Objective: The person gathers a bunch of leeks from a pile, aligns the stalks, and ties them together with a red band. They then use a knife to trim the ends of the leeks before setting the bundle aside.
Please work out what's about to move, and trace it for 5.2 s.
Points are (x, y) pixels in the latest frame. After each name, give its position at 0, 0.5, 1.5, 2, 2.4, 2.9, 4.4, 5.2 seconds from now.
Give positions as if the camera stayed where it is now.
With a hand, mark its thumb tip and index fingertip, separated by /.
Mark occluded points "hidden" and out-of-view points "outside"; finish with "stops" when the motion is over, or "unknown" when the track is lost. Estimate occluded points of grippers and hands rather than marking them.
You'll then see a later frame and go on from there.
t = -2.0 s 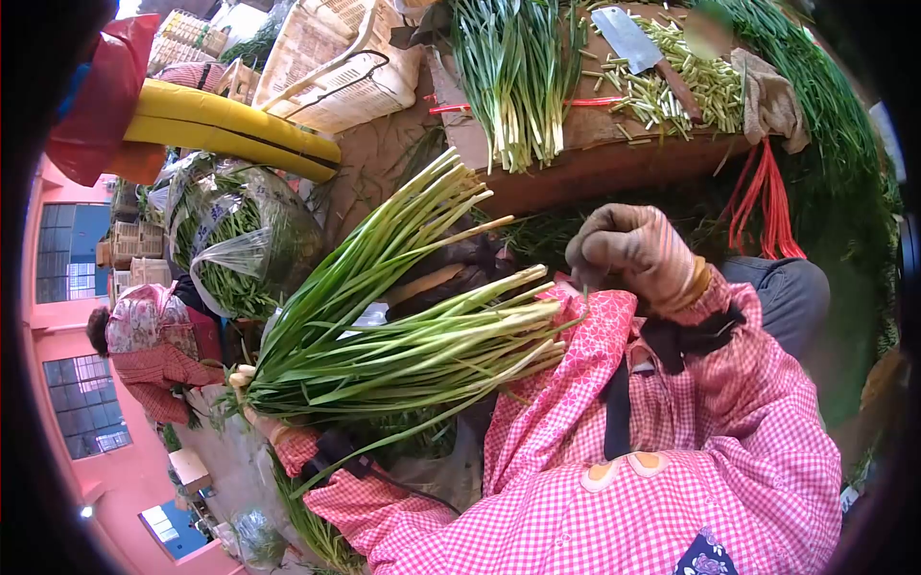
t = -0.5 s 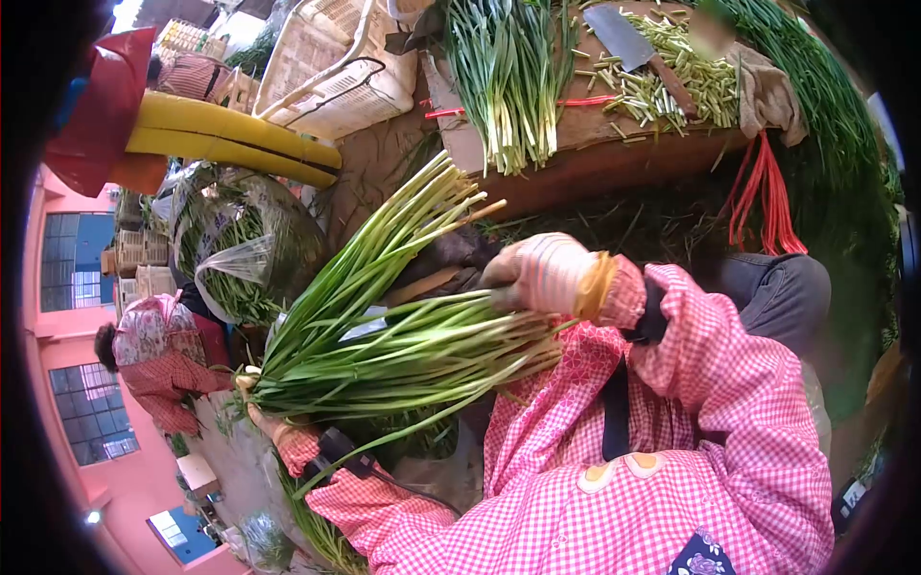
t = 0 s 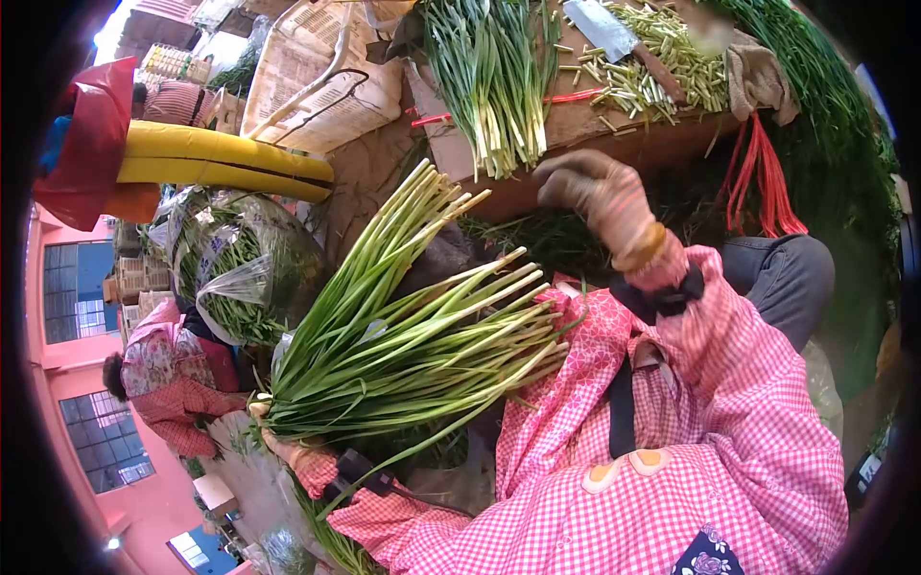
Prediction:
bunch of green leeks: (391, 333) (388, 338) (387, 343) (379, 334) (373, 329) stops
right hand: (547, 187)/(539, 181) (540, 179)/(538, 179) (495, 277)/(490, 269) (555, 337)/(560, 302) (413, 464)/(417, 455) (623, 240)/(624, 228) (441, 465)/(429, 444) (505, 477)/(488, 463)

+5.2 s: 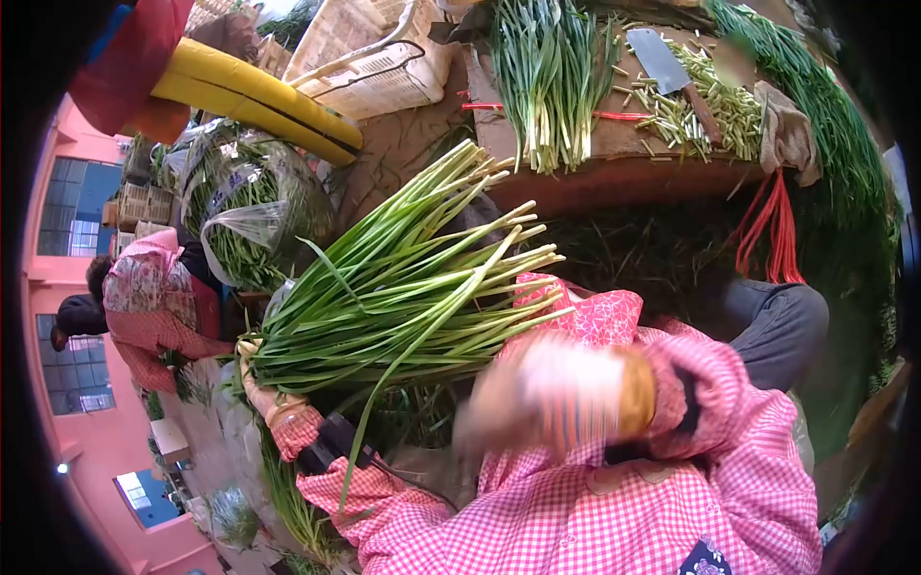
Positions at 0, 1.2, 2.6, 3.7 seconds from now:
bunch of green leeks: (386, 290) (391, 303) (389, 301) (397, 307)
right hand: (522, 447)/(505, 432) (608, 264)/(624, 257) (495, 373)/(510, 345) (530, 227)/(525, 226)

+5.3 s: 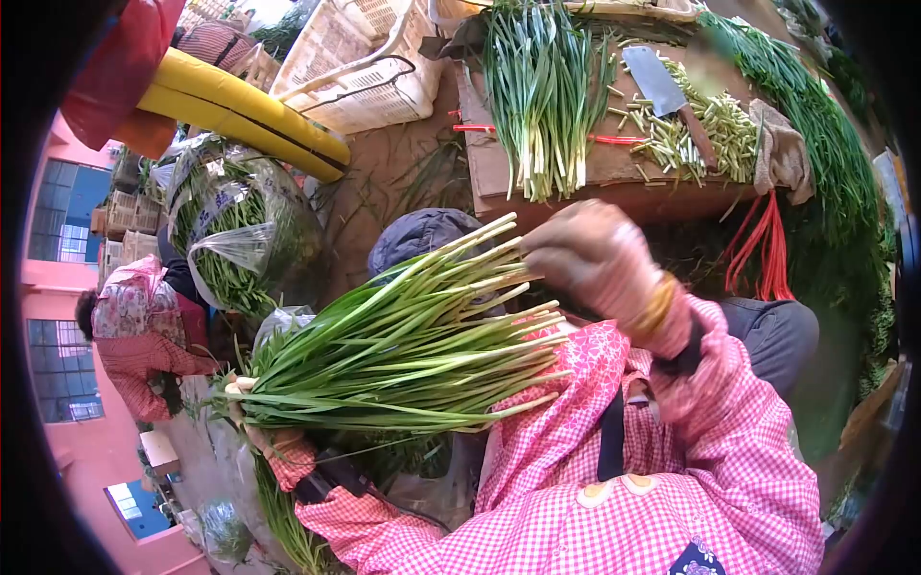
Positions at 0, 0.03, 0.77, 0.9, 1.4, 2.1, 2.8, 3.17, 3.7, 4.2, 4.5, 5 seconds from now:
bunch of green leeks: (396, 352) (394, 352) (399, 352) (390, 352) (396, 349) (409, 360) (408, 369) (398, 384) stops
left hand: (235, 396)/(229, 386) (233, 400)/(229, 387) (250, 380)/(240, 372) (239, 389)/(232, 384) (234, 391)/(233, 389) (230, 390)/(231, 383) (230, 390)/(235, 392) (237, 408)/(244, 389) (212, 402)/(226, 419) unknown
right hand: (535, 276)/(532, 260) (513, 283)/(520, 264) (559, 291)/(553, 281) (474, 309)/(455, 304) (584, 266)/(588, 241) (593, 242)/(599, 237) (629, 277)/(633, 270) (529, 356)/(528, 346) (519, 377)/(538, 342) (533, 334)/(529, 329) (603, 261)/(601, 250) (575, 330)/(551, 325)

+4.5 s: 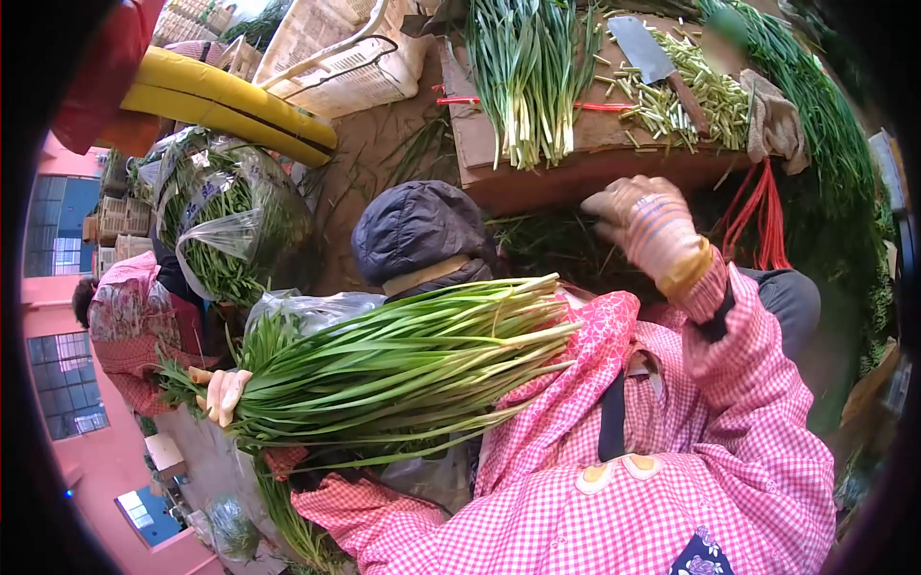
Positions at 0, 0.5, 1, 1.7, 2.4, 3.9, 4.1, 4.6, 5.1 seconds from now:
bunch of green leeks: (396, 368) (394, 367) (399, 360) (370, 371) (399, 358) (386, 345) (385, 337) (388, 330) (390, 327)
left hand: (200, 397)/(215, 415) (211, 385)/(228, 380) (234, 391)/(237, 376) (228, 385)/(233, 377) (232, 386)/(242, 383) (223, 387)/(219, 389) (225, 388)/(223, 389) stops
right hand: (594, 224)/(592, 213) (563, 284)/(537, 280) (592, 243)/(585, 217) (410, 332)/(413, 323) (585, 251)/(590, 217) (472, 217)/(467, 212) (564, 154)/(563, 172) (532, 173)/(526, 176) (500, 229)/(489, 217)

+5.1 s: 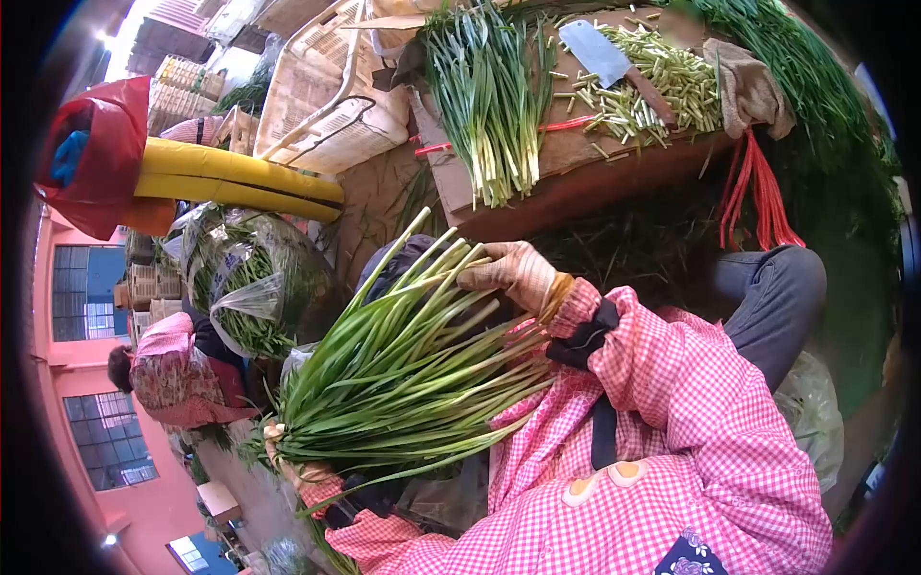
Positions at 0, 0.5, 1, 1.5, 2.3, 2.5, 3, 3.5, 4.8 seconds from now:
bunch of green leeks: (400, 367) (402, 378) (406, 382) (403, 384) (407, 389) stops
right hand: (466, 275)/(458, 264) (468, 292)/(459, 280) (524, 287)/(539, 275) (459, 293)/(453, 288) (525, 227)/(527, 239) (522, 239)/(529, 244) (493, 327)/(499, 320) (534, 273)/(534, 265) (575, 253)/(567, 242)

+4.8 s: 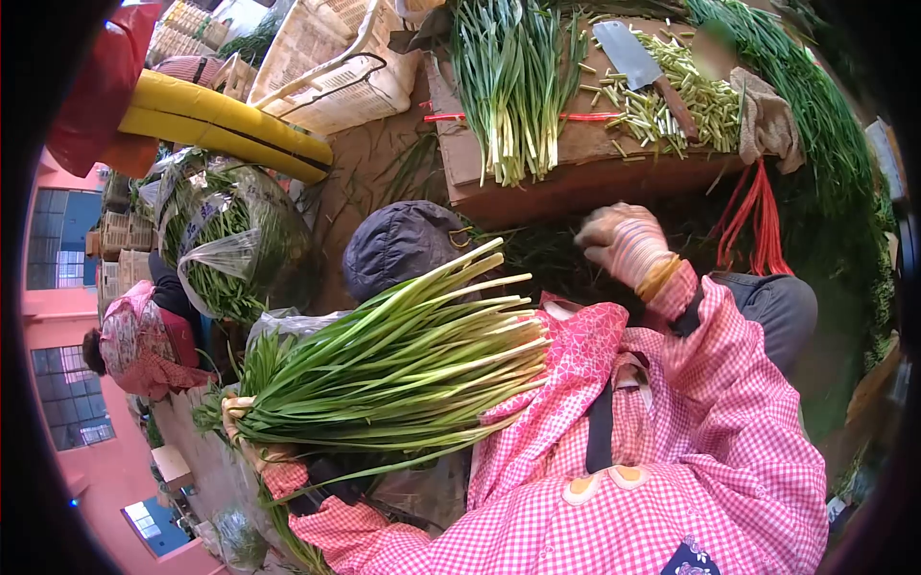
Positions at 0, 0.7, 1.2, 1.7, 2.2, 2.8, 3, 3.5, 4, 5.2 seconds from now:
bunch of green leeks: (389, 371) (383, 373) (379, 383) (368, 369) (349, 362) (361, 331) (356, 311) (347, 316) (355, 320) (350, 349)
left hand: (218, 408)/(223, 411) (218, 404)/(221, 406) (207, 405)/(215, 418) (185, 390)/(191, 387) (169, 351)/(178, 347) (175, 313)/(180, 312) (172, 330)/(181, 329) (188, 340)/(197, 338) (193, 336)/(202, 336) (153, 356)/(164, 376)
right hand: (588, 245)/(582, 233) (532, 228)/(531, 228) (514, 292)/(509, 290) (538, 251)/(527, 233) (476, 308)/(464, 258) (485, 306)/(475, 281) (504, 236)/(497, 230) (494, 284)/(489, 274) (486, 242)/(481, 232) (500, 96)/(505, 92)

